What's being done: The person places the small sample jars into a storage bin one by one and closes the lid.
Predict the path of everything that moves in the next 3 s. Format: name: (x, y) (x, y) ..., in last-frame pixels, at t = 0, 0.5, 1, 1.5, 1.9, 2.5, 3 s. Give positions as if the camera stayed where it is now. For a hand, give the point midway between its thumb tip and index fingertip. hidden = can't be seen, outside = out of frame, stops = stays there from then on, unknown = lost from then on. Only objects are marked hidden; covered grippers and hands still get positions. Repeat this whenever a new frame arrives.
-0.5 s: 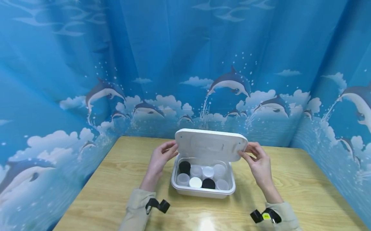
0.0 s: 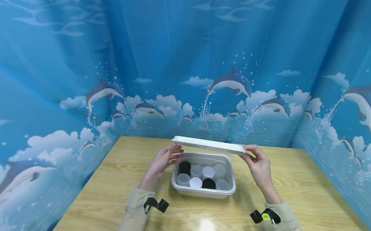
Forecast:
white plastic bin lid: (209, 144) (208, 152) (207, 156) (205, 161) (205, 166) (204, 170) (204, 171)
left hand: (178, 147) (175, 148) (174, 153) (174, 155) (174, 160) (174, 163) (174, 163)
right hand: (240, 152) (241, 155) (241, 152) (235, 158) (234, 163) (231, 167) (231, 168)

